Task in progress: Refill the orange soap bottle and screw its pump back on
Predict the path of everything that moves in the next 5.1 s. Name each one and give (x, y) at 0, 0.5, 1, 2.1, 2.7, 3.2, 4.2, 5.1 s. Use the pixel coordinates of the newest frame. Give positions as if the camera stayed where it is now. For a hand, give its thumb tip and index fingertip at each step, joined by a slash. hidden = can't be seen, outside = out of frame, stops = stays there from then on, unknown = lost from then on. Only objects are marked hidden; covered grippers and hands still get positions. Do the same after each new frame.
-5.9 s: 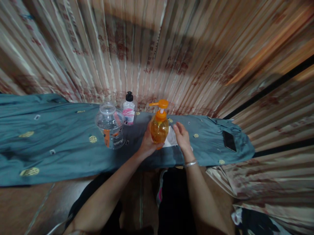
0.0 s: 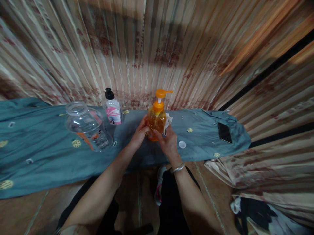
orange pump soap bottle: (156, 119) (156, 116) (152, 117) (153, 115) (156, 116) (152, 120) (133, 115) (163, 114)
white tissue: (168, 122) (164, 115) (163, 121) (154, 125) (160, 128) (163, 120) (149, 143) (150, 142)
left hand: (151, 128)/(153, 116) (152, 132)/(149, 120) (153, 131)/(146, 117) (145, 131)/(146, 118) (151, 121)/(148, 115) unknown
right hand: (155, 129)/(162, 119) (158, 131)/(156, 121) (153, 133)/(158, 121) (149, 139)/(148, 129) (151, 140)/(154, 128) (159, 128)/(157, 117) (150, 134)/(152, 134) (159, 129)/(163, 119)

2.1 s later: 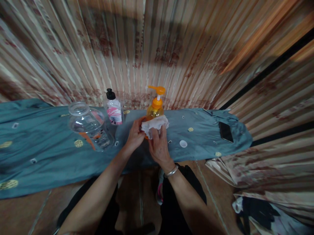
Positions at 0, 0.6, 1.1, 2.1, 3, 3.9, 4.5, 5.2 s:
orange pump soap bottle: (155, 115) (157, 116) (154, 119) (135, 115) (164, 113) (180, 109) stops
white tissue: (155, 125) (161, 128) (165, 119) (150, 142) stops
left hand: (146, 130)/(147, 118) (152, 120)/(149, 114) unknown
right hand: (151, 138)/(149, 128) (152, 140)/(155, 128) (160, 128)/(158, 117) (152, 133)/(153, 134) (160, 129)/(164, 118) (178, 122)/(180, 114) (169, 121)/(187, 111) (167, 121)/(184, 115)

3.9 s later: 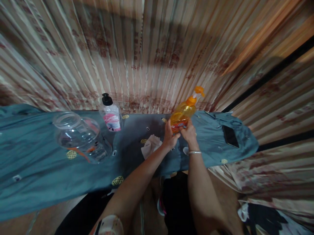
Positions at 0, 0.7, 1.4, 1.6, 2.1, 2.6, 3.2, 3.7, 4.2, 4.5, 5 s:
orange pump soap bottle: (183, 114) (184, 115) (182, 115) (183, 115) (176, 117) stops
small clear bottle with pink label: (111, 117) (111, 117) (111, 117) (111, 117) (111, 117) (112, 118) (126, 129) (129, 147) (140, 153) stops
black bottle cap: (107, 99) (107, 99) (107, 99) (107, 99) (107, 99) (109, 101) (130, 107) (132, 124) (133, 132) stops
left hand: (179, 127)/(175, 121) (172, 146)/(167, 128) (136, 174)/(133, 152) (131, 173)/(128, 151) (129, 170)/(127, 151) (135, 167)/(130, 146) (134, 162)/(118, 139) unknown
right hand: (180, 127)/(183, 118) (171, 126)/(189, 116) (168, 127)/(187, 119) (167, 127)/(186, 121) (162, 134)/(161, 134) (104, 108)/(117, 94) (126, 111)/(132, 112) (126, 128)/(133, 129) (129, 134)/(137, 131) (132, 135)/(138, 132) (132, 136)/(138, 132)

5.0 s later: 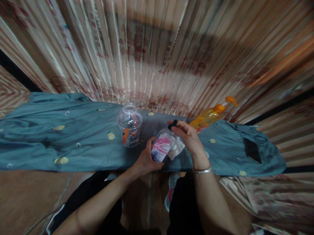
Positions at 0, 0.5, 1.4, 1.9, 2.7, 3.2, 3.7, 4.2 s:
black bottle cap: (173, 125) (172, 125) (175, 126) (175, 126) (176, 127) (177, 127) (178, 126) (190, 124)
right hand: (169, 127)/(169, 125) (169, 126)/(169, 124) (170, 128)/(171, 125) (170, 128)/(170, 126) (173, 131)/(171, 123) (173, 131)/(171, 125) (171, 132)/(172, 128) (186, 129)/(184, 124)

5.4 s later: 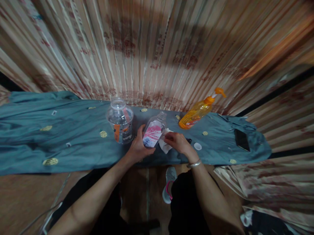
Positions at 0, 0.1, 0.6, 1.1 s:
small clear bottle with pink label: (154, 131) (155, 131) (156, 129) (172, 126)
left hand: (154, 148)/(145, 126) (154, 149)/(145, 126) (160, 147)/(148, 124) (155, 148)/(150, 129)
right hand: (164, 140)/(164, 140) (161, 139)/(160, 139) (151, 139)/(152, 132) (168, 132)/(173, 128)

